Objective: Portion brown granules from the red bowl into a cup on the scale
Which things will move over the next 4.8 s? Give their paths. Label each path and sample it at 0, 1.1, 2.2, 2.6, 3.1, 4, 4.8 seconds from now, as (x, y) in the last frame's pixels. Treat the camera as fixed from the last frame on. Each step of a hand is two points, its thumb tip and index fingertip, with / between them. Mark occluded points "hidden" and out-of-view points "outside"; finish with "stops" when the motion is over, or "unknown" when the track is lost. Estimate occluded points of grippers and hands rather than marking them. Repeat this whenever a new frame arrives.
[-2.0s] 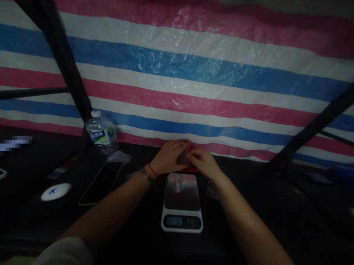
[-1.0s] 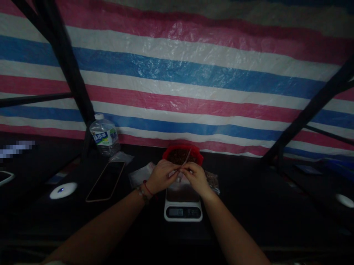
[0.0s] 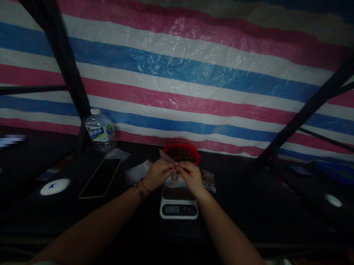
small clear plastic bag: (168, 158) (172, 157) (168, 173) (169, 174) (166, 162) (168, 163) (168, 172)
small clear cup: (174, 176) (174, 176) (175, 176) (175, 175) (172, 161) (173, 160) (175, 173)
left hand: (176, 169)/(175, 171) (173, 173)/(180, 164) (174, 181)/(174, 170) (175, 180)/(175, 170) (171, 165)/(169, 158) (175, 165)/(171, 160) (175, 179)/(171, 168)
right hand: (176, 167)/(174, 170) (177, 168)/(175, 164) (179, 161)/(177, 157) (180, 162)/(177, 158) (181, 158)/(178, 155) (176, 161)/(172, 157) (175, 172)/(173, 170)

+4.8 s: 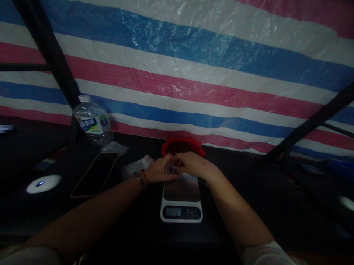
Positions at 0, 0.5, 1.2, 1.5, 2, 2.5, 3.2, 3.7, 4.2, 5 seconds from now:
small clear plastic bag: (170, 169) (170, 170) (169, 169) (169, 165) (172, 171) (168, 168) (165, 158) (165, 159) (162, 151) (165, 159)
small clear cup: (178, 170) (178, 173) (178, 170) (176, 163) (179, 170) (180, 177) stops
left hand: (177, 177)/(174, 164) (178, 178)/(174, 165) (178, 176)/(177, 163) (177, 169)/(176, 157) (180, 175)/(179, 164) (177, 177)/(176, 163) (167, 158)/(165, 157) (166, 160)/(166, 159) (164, 150)/(163, 150) (166, 160)/(168, 158)
right hand: (178, 170)/(175, 167) (177, 167)/(175, 170) (187, 225)/(182, 220) (189, 220)/(185, 224) (183, 166)/(180, 166) (175, 158)/(170, 154) (181, 154)/(177, 152) (183, 160)/(180, 153) (196, 154)/(194, 155) (185, 158)/(182, 150)

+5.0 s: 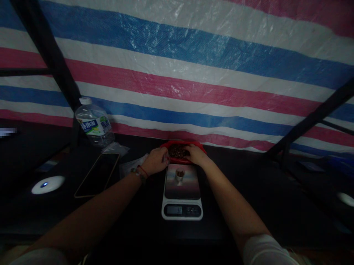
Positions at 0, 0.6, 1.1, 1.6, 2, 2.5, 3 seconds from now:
small clear plastic bag: (165, 158) (171, 170) (167, 155) (170, 156) (170, 157) (169, 155) (168, 154)
small clear cup: (180, 176) (179, 174) (174, 154) (175, 155) (175, 155) (174, 153) (173, 152)
left hand: (166, 159)/(168, 158) (179, 178)/(179, 169) (172, 158)/(170, 150) (175, 159)/(174, 152) (177, 160)/(174, 152) (176, 157)/(173, 151) (176, 157)/(170, 152)
right hand: (185, 157)/(182, 150) (188, 156)/(185, 154) (187, 153)/(183, 151) (178, 154)/(175, 154) (177, 155)/(173, 152) (179, 151)/(173, 151) (180, 151)/(170, 149)

